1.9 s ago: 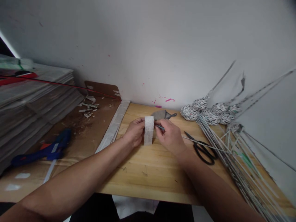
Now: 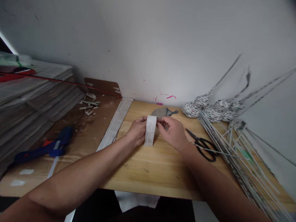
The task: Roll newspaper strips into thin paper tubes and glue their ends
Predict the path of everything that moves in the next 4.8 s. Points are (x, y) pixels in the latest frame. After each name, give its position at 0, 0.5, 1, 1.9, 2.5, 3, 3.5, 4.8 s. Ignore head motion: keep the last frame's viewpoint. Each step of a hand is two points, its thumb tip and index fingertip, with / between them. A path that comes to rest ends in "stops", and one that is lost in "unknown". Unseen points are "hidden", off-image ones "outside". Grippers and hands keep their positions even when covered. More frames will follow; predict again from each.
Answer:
left hand: (156, 120)/(152, 120) (156, 118)/(152, 120) (154, 117)/(153, 118) (152, 117)/(152, 117) stops
right hand: (158, 124)/(156, 123) (161, 120)/(160, 114) (158, 124)/(157, 125) (159, 124)/(158, 126) (159, 124)/(157, 124) (159, 125)/(157, 124) (159, 123)/(159, 126) (158, 124)/(157, 123)

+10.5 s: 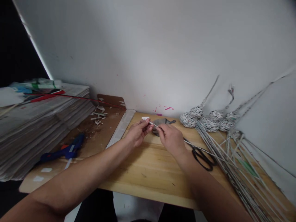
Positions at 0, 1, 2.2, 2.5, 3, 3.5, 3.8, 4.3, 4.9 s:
rolled newspaper tube: (158, 128) (110, 210) outside outside outside outside outside outside outside
blue hot glue gun: (68, 150) (68, 150) (68, 150) (68, 150) (68, 150) (68, 150) (68, 150) (60, 150) (81, 122)
left hand: (148, 119)/(149, 120) (89, 189)/(95, 183) (82, 207)/(88, 195) (83, 204)/(86, 196) (88, 206)/(90, 198) (87, 202)/(92, 196) (81, 203)/(84, 202) outside outside
right hand: (158, 129)/(158, 130) (104, 209)/(108, 212) (90, 217)/outside (88, 217)/(91, 214) (88, 195)/(89, 197) (91, 193)/(92, 197) (82, 194)/(85, 198) (49, 163)/(51, 159) (65, 143)/(60, 138)

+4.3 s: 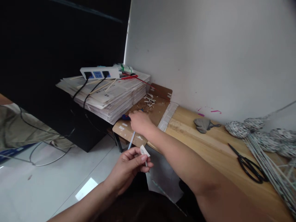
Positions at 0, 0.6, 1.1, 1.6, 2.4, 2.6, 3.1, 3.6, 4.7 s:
rolled newspaper tube: (152, 178) (145, 195) (149, 183) (145, 193) (143, 170) (144, 162) (150, 162) (156, 161) (158, 158)
blue hot glue gun: (132, 115) (151, 101) (161, 112) (152, 127) (156, 125) (160, 128) (179, 135) (187, 141) (184, 142)
left hand: (147, 156)/(146, 157) (142, 163)/(140, 164) (133, 148)/(134, 147) (127, 170)/(127, 167) (138, 150)/(136, 148) (137, 143)/(136, 141) (147, 135)/(145, 133) (157, 133)/(155, 130) (159, 131)/(158, 129)
right hand: (133, 120)/(131, 119) (148, 111)/(144, 107) (165, 125)/(157, 123) (155, 135)/(151, 138) (153, 132)/(155, 135) (156, 135)/(157, 136) (180, 139)/(167, 141) (178, 148)/(170, 145) (176, 150)/(174, 150)

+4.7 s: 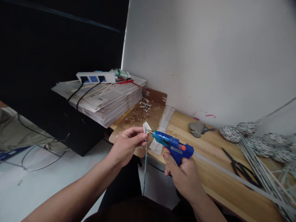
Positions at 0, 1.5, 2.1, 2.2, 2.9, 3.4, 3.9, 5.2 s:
rolled newspaper tube: (146, 162) (142, 164) (142, 164) (142, 164) (131, 165) (120, 172) (129, 167) (196, 179)
blue hot glue gun: (173, 146) (167, 150) (167, 150) (167, 150) (160, 143) (142, 123) (137, 123) (143, 125)
left hand: (149, 135)/(148, 132) (143, 137)/(142, 135) (142, 136)/(142, 137) (142, 136)/(142, 137) (130, 140)/(131, 142) (118, 150)/(118, 150) (127, 144)/(128, 143) (174, 153)/(173, 149)
right hand: (165, 153)/(164, 154) (160, 157)/(157, 156) (160, 157)/(159, 156) (160, 157)/(159, 158) (153, 148)/(156, 149) (139, 120)/(138, 124) (143, 121)/(136, 124) (189, 166)/(183, 177)

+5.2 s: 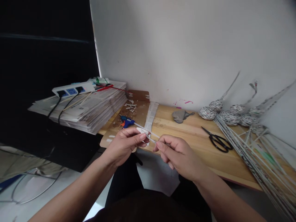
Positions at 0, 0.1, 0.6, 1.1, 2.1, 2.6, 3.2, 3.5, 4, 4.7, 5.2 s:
rolled newspaper tube: (164, 150) (166, 152) (164, 152) (165, 155) (169, 168) (169, 167) (171, 167) (172, 165) (168, 162) (169, 165) (166, 163)
left hand: (146, 135)/(147, 134) (146, 136)/(147, 135) (146, 136)/(147, 137) (148, 138)/(148, 136) (153, 146)/(154, 143) (157, 146)/(155, 146) (160, 147)/(157, 148) (160, 149)/(160, 145) (159, 144)/(158, 145) (157, 146)/(154, 147) (158, 147)/(154, 147)
right hand: (158, 142)/(157, 152) (158, 142)/(156, 153) (156, 146)/(157, 154) (157, 148)/(156, 158) (160, 153)/(161, 166) (162, 154)/(161, 168) (166, 155)/(168, 169) (168, 152)/(170, 166) (163, 156)/(161, 165) (165, 159)/(161, 169) (168, 165)/(162, 176)

